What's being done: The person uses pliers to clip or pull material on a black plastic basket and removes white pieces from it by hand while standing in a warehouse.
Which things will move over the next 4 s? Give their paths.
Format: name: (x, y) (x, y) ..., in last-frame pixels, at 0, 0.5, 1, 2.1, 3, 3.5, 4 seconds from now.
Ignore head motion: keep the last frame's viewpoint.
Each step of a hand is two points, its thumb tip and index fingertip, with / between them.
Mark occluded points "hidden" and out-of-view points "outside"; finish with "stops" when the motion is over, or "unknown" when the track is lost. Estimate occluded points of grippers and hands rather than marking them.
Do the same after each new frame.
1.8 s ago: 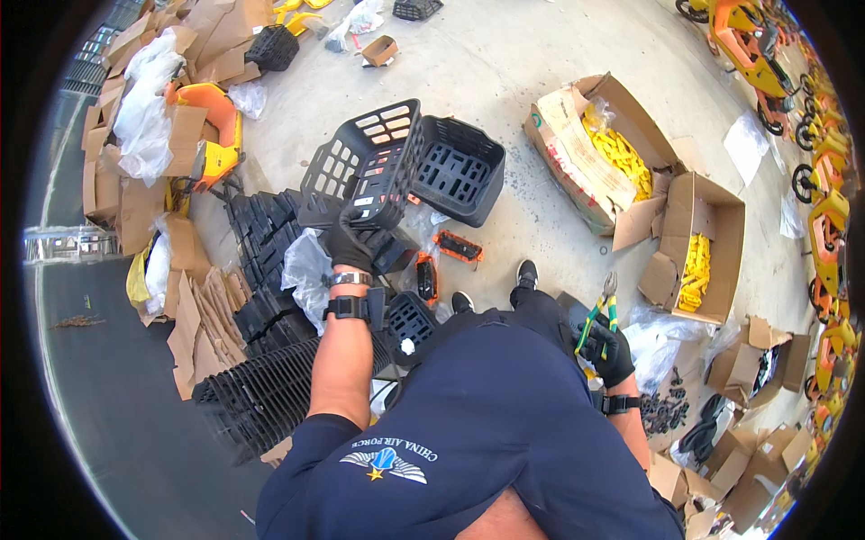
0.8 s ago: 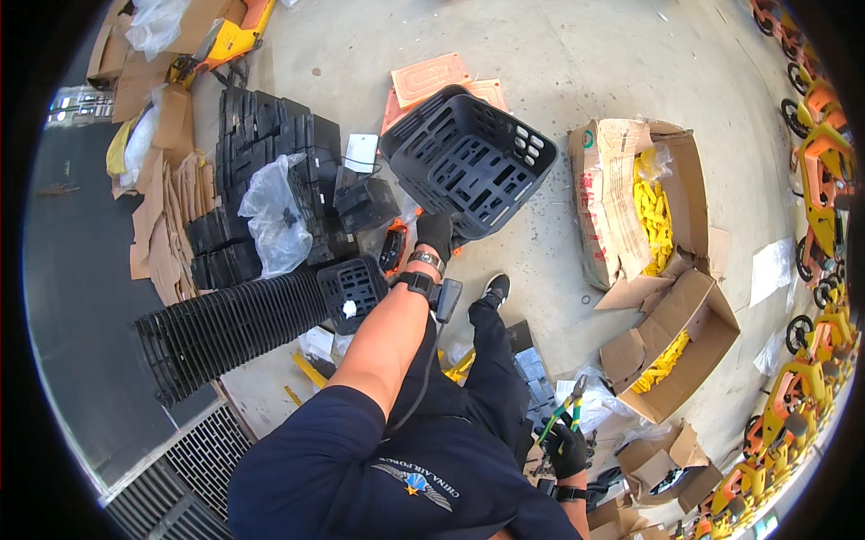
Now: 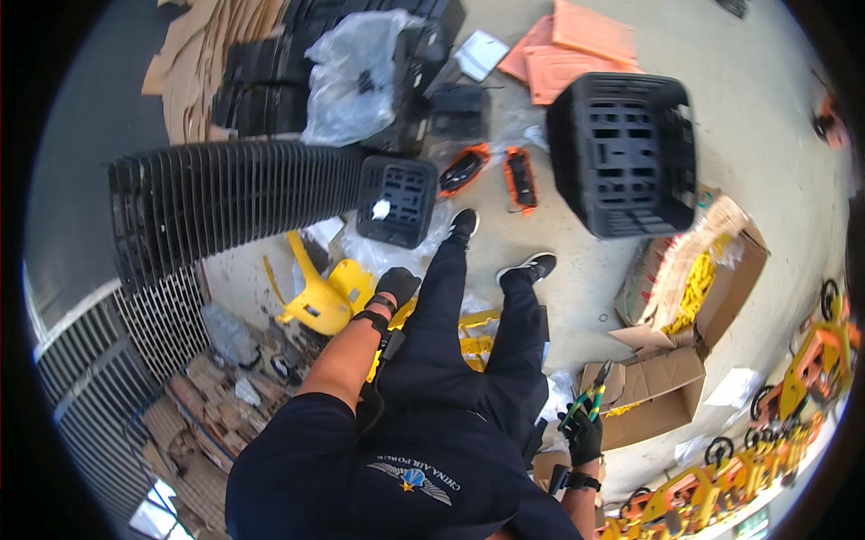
green and yellow pliers: (595, 391) (563, 369) (598, 361) (648, 331) (651, 456) (625, 480) (573, 531)
black plastic basket: (630, 151) (630, 151) (618, 150) (663, 250) (635, 518) outside outside
left hand: (421, 283)/(414, 285) (395, 278)/(394, 281) (562, 88)/(553, 62) (526, 155)/(554, 115) (527, 393)/(630, 373) (506, 456)/(616, 447) (556, 451)/(607, 451)
right hand: (583, 412)/(586, 398) (549, 396)/(552, 389) (579, 387)/(581, 378) (610, 395)/(613, 352) (592, 484)/(619, 447) (559, 506)/(614, 465) outside/(580, 514)

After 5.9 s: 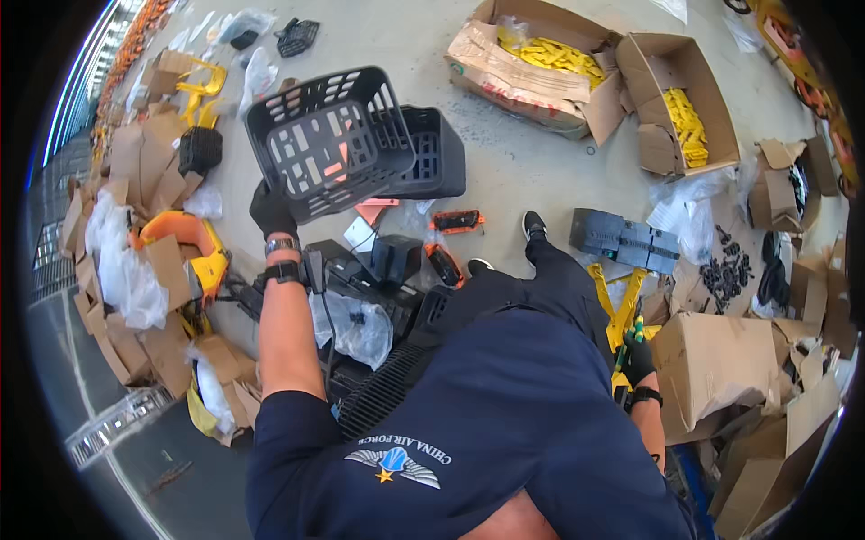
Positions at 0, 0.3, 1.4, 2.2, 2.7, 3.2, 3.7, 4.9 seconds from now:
green and yellow pliers: (635, 332) (646, 317) (365, 315) (534, 217) (520, 229) (500, 282) (539, 229) (550, 240)
black plastic basket: (328, 142) (360, 151) (395, 153) stops
black plastic basket: (434, 310) (434, 310) (434, 310) (485, 308) (481, 320) (469, 324) (468, 225) (558, 262)
crumpled white paper: (466, 339) (466, 339) (466, 339) (466, 339) (473, 346) (429, 346) (404, 221) (517, 243)
left hand: (290, 175)/(285, 174) (297, 182)/(283, 172) (498, 354)/(494, 353) (505, 327)/(518, 324) (505, 342)/(507, 341) (446, 311)/(445, 305) (405, 288)/(405, 281) (519, 282)/(513, 270)
right hand: (628, 336)/(631, 334) (641, 331)/(641, 328) (389, 320)/(386, 313) (543, 224)/(547, 219) (531, 236)/(534, 232) (513, 305)/(507, 289) (566, 269)/(556, 229) (572, 284)/(560, 249)

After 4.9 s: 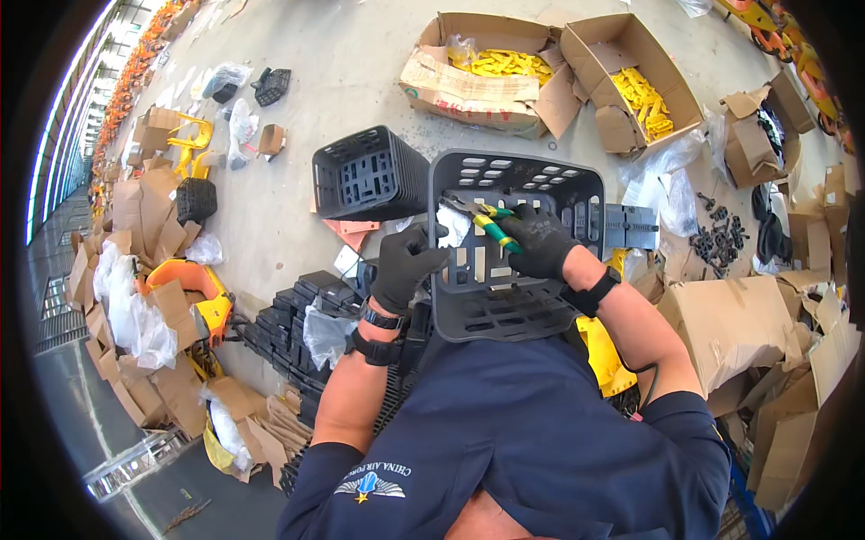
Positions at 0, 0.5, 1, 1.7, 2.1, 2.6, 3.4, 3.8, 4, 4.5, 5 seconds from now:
green and yellow pliers: (481, 215) (504, 236) (502, 271) (501, 274) (487, 279) (562, 218) (669, 157) (620, 183) (608, 197) (540, 181) (536, 174)
black plastic basket: (514, 246) (514, 246) (522, 245) (520, 247) (499, 252) (483, 232) (489, 162) (480, 139) (518, 137) (503, 198) (510, 196)
crumpled white paper: (453, 224) (465, 254) (466, 291) (464, 300) (444, 299) (513, 188) hidden hidden hidden hidden hidden
left hand: (444, 253)/(442, 244) (448, 249)/(446, 252) (447, 247)/(449, 239) (450, 249)/(453, 245) (431, 252)/(439, 246) (426, 241)/(427, 238) (420, 184)/(424, 184) (411, 167)/(409, 156) (451, 159)/(444, 146) (446, 189)/(441, 178) (449, 196)/(440, 179)
right hand: (512, 253)/(494, 223) (542, 263)/(521, 232) (546, 288)/(519, 267) (532, 276)/(521, 272) (521, 281)/(509, 276) (576, 254)/(572, 236) (653, 192)/(645, 182) (614, 234)/(599, 218) (600, 240)/(599, 229) (559, 210)/(543, 209) (554, 202)/(539, 203)

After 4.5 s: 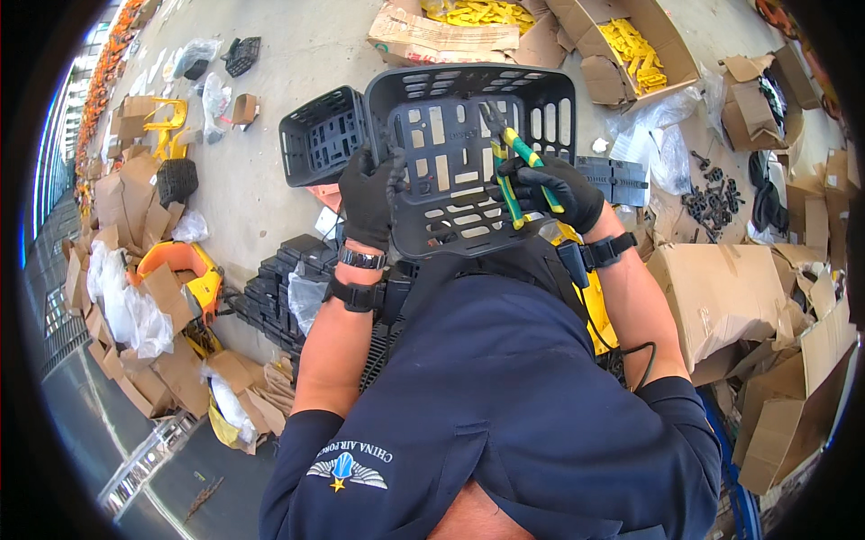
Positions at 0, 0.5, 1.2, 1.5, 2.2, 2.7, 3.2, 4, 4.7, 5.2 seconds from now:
green and yellow pliers: (504, 140) (500, 132) (506, 130) (523, 145) (504, 140) (504, 140) (529, 150) (495, 144) (475, 148) (486, 169)
black plastic basket: (466, 159) (473, 157) (478, 156) (476, 168) (472, 165) (475, 165) (464, 176) (448, 169) (439, 167) (412, 154)
left hand: (400, 155)/(396, 143) (403, 162)/(394, 144) (400, 163)/(395, 143) (405, 173)/(392, 144) (406, 181)/(394, 151) (412, 188)/(394, 154) (387, 190)/(379, 154) (366, 190)/(356, 160) (362, 187)/(353, 163) (344, 179)/(341, 162)
right hand: (526, 171)/(509, 170) (521, 162)/(505, 163) (522, 165)/(511, 162) (537, 185)/(535, 183) (519, 177)/(504, 172) (518, 178)/(508, 174) (549, 192)/(537, 188) (513, 183)/(507, 182) (490, 180)/(487, 180) (504, 208)/(502, 194)

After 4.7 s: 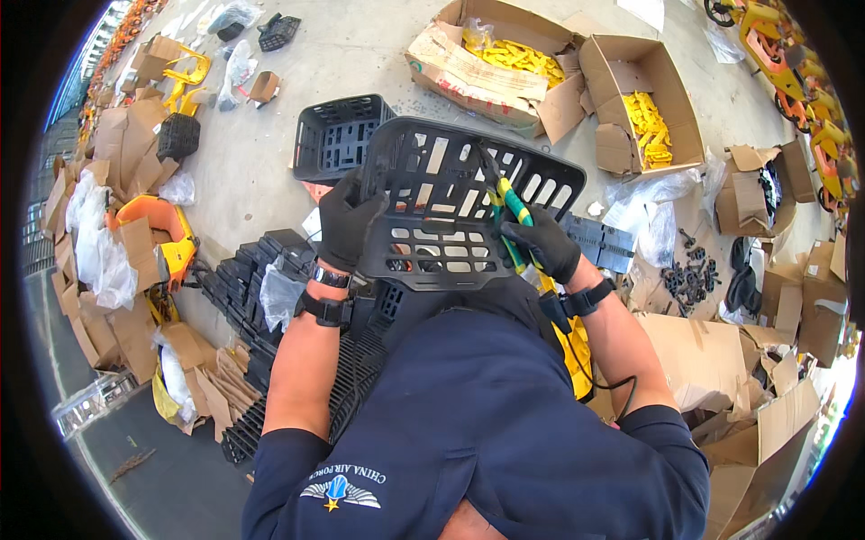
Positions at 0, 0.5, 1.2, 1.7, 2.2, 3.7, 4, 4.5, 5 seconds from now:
green and yellow pliers: (499, 190) (499, 212) (500, 158) (498, 162) (467, 174) (502, 188) (498, 176) (492, 183) (486, 189)
black plastic basket: (462, 200) (438, 180) (462, 187) (468, 194) (453, 203) (449, 198) (449, 194) (487, 192) (496, 205)
left hand: (383, 199)/(378, 173) (365, 187)/(366, 169) (412, 192)/(401, 160) (422, 201)/(411, 167) (409, 203)/(410, 176) (379, 201)/(376, 182) (388, 208)/(383, 190) (435, 216)/(429, 193) (452, 207)/(441, 184)
right hand: (506, 224)/(501, 222) (509, 252)/(508, 239) (511, 199)/(516, 169) (504, 200)/(510, 177) (479, 198)/(482, 186) (504, 219)/(506, 197) (497, 217)/(507, 184) (468, 141)/(479, 144) (473, 156)/(476, 164)

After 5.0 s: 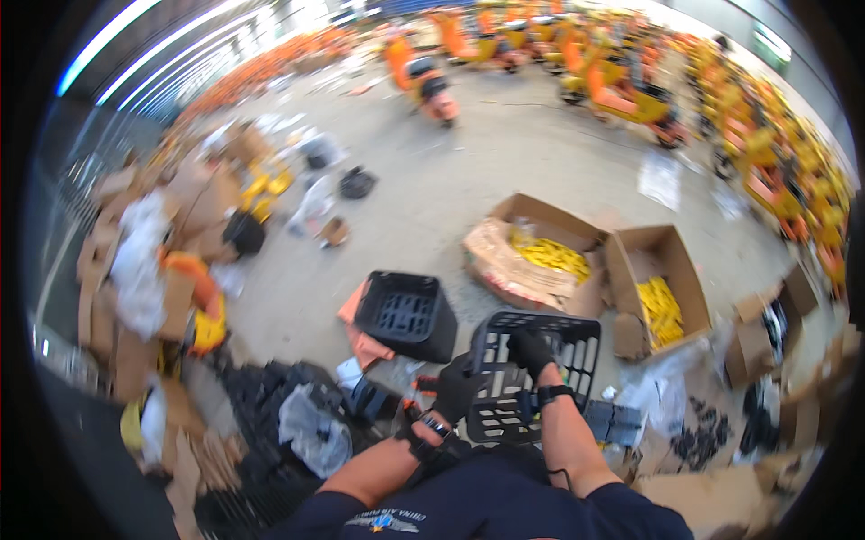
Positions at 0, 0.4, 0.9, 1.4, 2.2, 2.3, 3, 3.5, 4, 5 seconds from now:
green and yellow pliers: (523, 363) (518, 367) (444, 412) (399, 351) (472, 337) (474, 334) (556, 373) (512, 364) (536, 374) (544, 342)
black plastic basket: (530, 375) (472, 373) (394, 419) (345, 373) (386, 353) (382, 349) (391, 286) (389, 287) (399, 298) (398, 301)
left hand: (495, 373)/(489, 354) (448, 383)/(446, 367) (405, 415)/(399, 409) (350, 396)/(347, 389) (357, 376)/(358, 372) (352, 371)/(352, 368) (383, 333)/(371, 316) (391, 342)/(395, 326) (406, 347)/(405, 336) (474, 420)/(470, 417)
right hand: (515, 336)/(517, 342) (509, 345)/(510, 338) (302, 391)/(287, 381) (409, 355)/(407, 334) (479, 351)/(477, 331) (483, 347)/(481, 328) (561, 383)/(566, 367) (521, 371)/(518, 359) (545, 377)/(543, 373) (554, 336)/(547, 340)

